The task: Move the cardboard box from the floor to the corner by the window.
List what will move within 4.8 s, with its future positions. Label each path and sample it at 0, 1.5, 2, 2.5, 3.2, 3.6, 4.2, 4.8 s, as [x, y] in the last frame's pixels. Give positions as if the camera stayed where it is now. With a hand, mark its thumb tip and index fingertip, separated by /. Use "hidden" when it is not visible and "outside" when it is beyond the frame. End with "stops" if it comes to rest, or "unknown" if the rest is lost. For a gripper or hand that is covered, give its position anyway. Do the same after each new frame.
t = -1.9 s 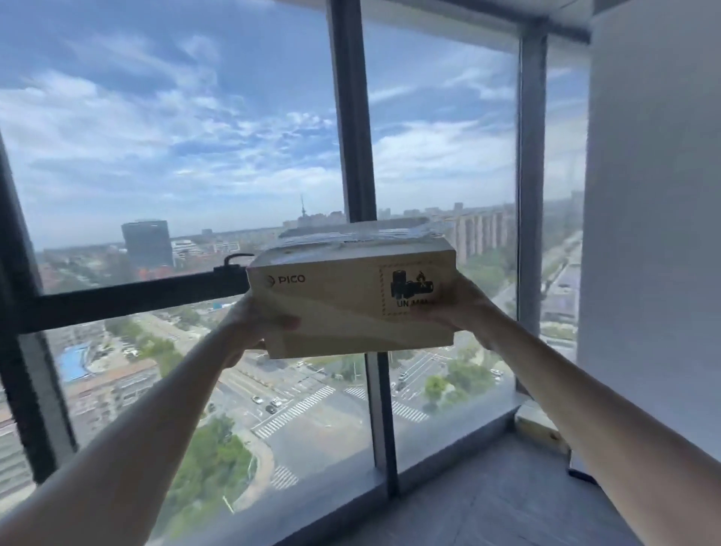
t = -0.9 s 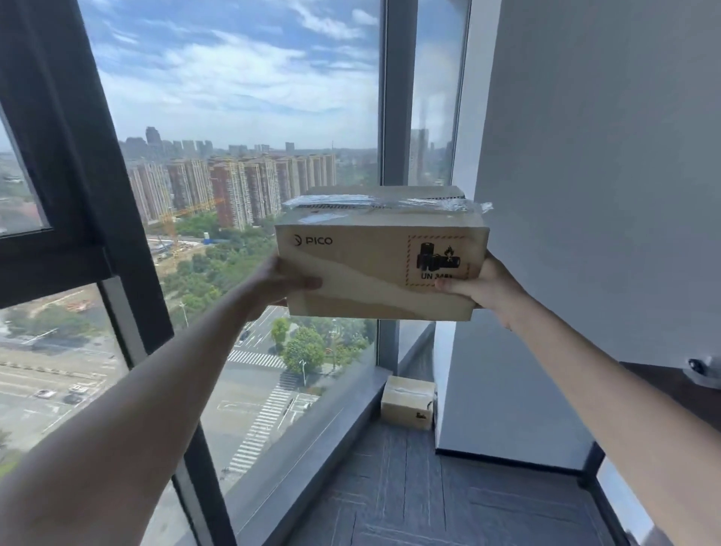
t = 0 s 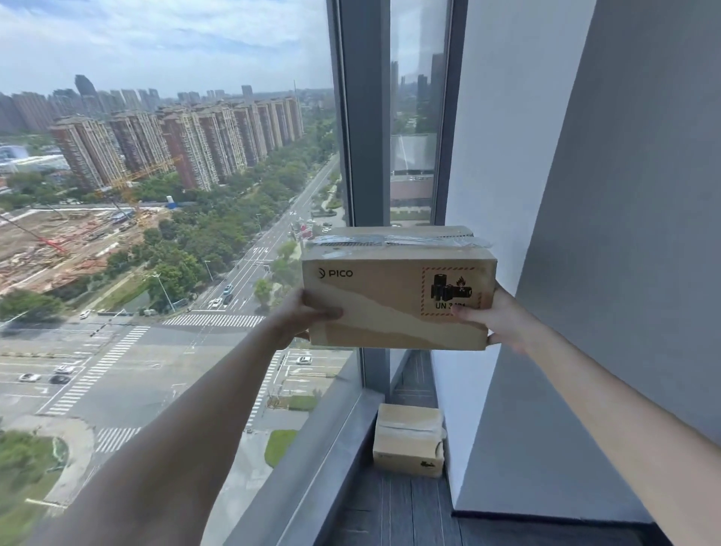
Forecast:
cardboard box with loose, crinkled tape: [399, 288] [414, 407] [413, 413] [414, 414] [415, 413] [414, 414] [410, 409] [410, 409]
left hand: [344, 315]/[329, 294] [378, 426]/[373, 414] [382, 441]/[379, 437] [381, 445]/[378, 444] [382, 444]/[380, 442] [382, 445]/[379, 443] [388, 443]/[389, 438] [414, 403]/[413, 401]
right hand: [448, 312]/[457, 285] [427, 431]/[433, 425] [427, 445]/[434, 446] [434, 458]/[434, 448] [432, 455]/[436, 449] [432, 455]/[439, 449] [427, 448]/[433, 440] [440, 407]/[444, 400]

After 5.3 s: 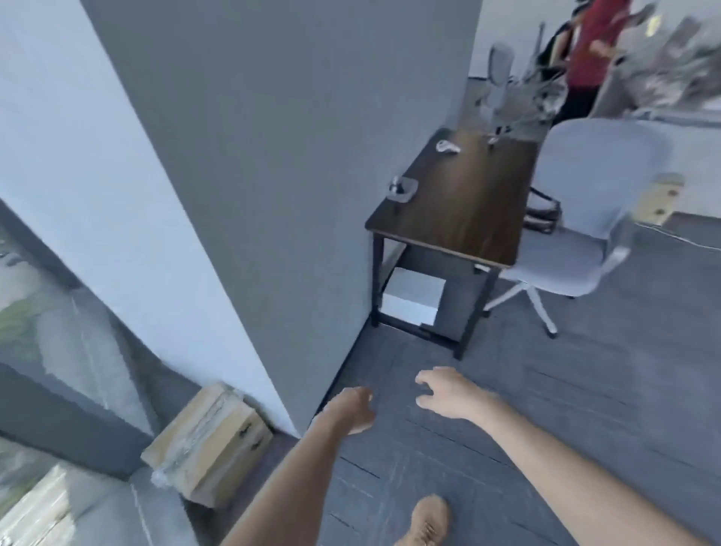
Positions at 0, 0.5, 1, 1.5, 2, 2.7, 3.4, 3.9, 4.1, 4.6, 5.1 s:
left hand: [371, 410]/[370, 399] [640, 492]/[636, 471] outside outside outside outside outside outside outside outside outside
right hand: [418, 397]/[418, 377] outside outside outside outside outside outside outside outside outside outside

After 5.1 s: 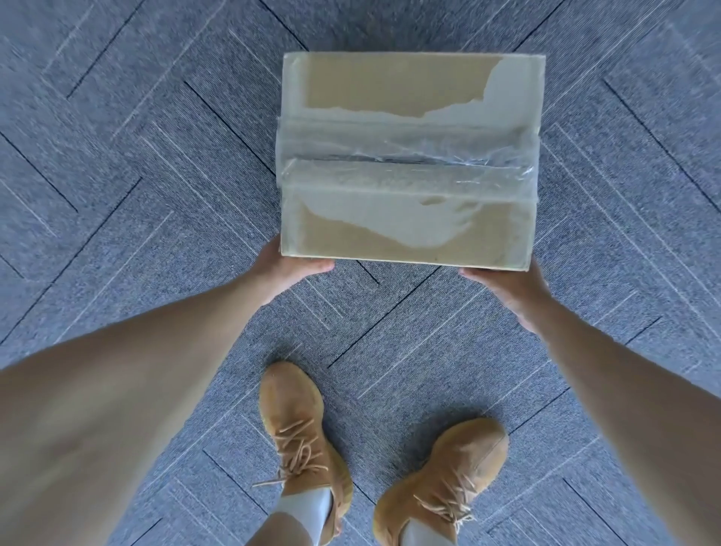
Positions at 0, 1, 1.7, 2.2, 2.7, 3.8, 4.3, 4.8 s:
cardboard box with flat tape: [410, 160] outside hidden hidden hidden hidden hidden hidden

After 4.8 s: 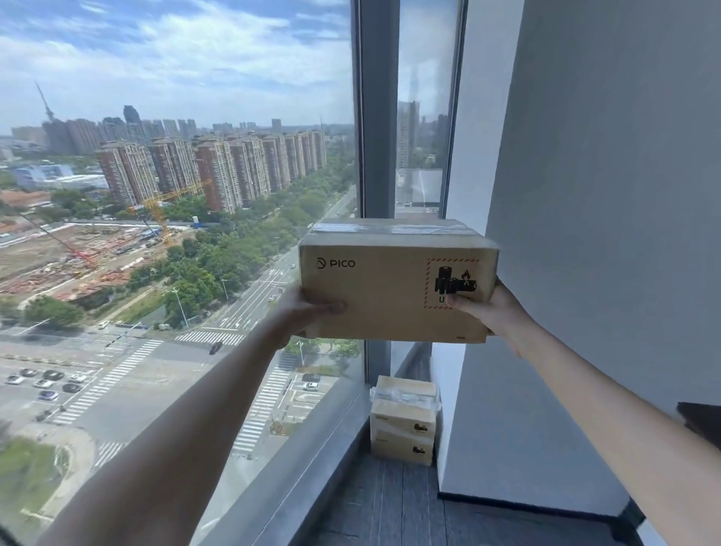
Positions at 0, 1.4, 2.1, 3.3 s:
cardboard box with flat tape: [399, 281] [406, 309] [405, 370] [407, 380]
left hand: [345, 309]/[335, 290] [374, 327]/[373, 316] [380, 390]/[373, 385] [380, 407]/[376, 403]
right hand: [443, 296]/[456, 274] [424, 334]/[428, 325] [420, 398]/[423, 393] [424, 411]/[430, 413]

